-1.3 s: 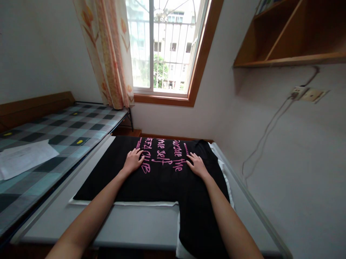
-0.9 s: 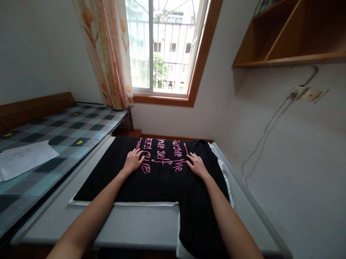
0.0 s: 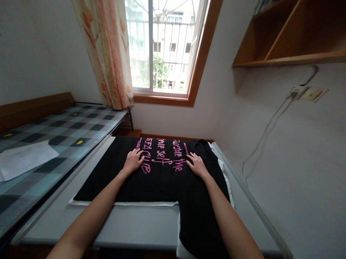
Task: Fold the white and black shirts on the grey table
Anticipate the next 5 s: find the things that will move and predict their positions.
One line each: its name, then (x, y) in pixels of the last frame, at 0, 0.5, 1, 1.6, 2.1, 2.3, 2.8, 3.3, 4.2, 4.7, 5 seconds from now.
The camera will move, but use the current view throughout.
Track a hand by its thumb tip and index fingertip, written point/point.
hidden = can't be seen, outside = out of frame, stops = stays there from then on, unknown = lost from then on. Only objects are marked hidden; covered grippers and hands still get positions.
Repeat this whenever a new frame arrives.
left hand: (144, 156)/(143, 151) (144, 156)/(143, 151) (144, 156)/(143, 151) (144, 156)/(143, 151) (144, 156)/(143, 151) (144, 156)/(143, 151) (144, 156)/(143, 151) (144, 156)/(144, 151) (138, 151)/(141, 157) (137, 152)/(139, 157) (141, 154)/(140, 153)
right hand: (187, 161)/(186, 155) (190, 160)/(189, 158) (190, 160)/(189, 158) (200, 156)/(199, 149) (201, 154)/(198, 153) (201, 152)/(196, 157) (201, 155)/(196, 157) (201, 153)/(200, 151) (196, 156)/(193, 152) (192, 160)/(189, 157) (191, 160)/(189, 157)

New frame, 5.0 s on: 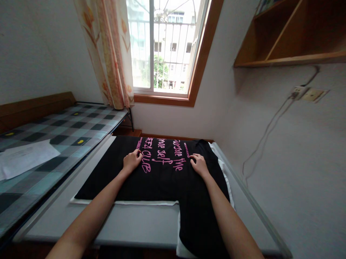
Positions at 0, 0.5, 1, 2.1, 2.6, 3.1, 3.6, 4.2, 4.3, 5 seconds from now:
black T-shirt with pink lettering: (163, 176) (163, 176) (163, 176) (163, 176) (163, 176) (163, 176) (163, 175) (163, 169) stops
white T-shirt: (181, 250) (181, 250) (181, 250) (181, 250) (181, 250) (181, 250) (181, 247) (178, 239) stops
left hand: (141, 154)/(140, 152) (142, 155)/(142, 155) (142, 156)/(142, 155) (142, 156)/(142, 155) (143, 156)/(142, 155) (142, 156)/(141, 150) (149, 158)/(142, 151) (146, 155)/(142, 148) (146, 155)/(144, 149) (148, 158)/(149, 154)

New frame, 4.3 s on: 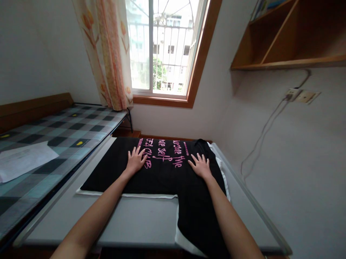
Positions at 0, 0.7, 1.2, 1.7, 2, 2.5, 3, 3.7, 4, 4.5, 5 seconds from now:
white T-shirt: (181, 239) (180, 239) (180, 239) (180, 239) (180, 239) (180, 239) (180, 239) (179, 237) (176, 229) (174, 228) (174, 227)
left hand: (147, 156)/(145, 150) (149, 159)/(150, 155) (149, 159)/(150, 156) (149, 159)/(150, 156) (149, 159)/(150, 155) (149, 159)/(150, 155) (149, 162)/(150, 160) (141, 159)/(136, 152) (133, 157)/(129, 151) (137, 158)/(137, 153) (145, 165)/(144, 157)

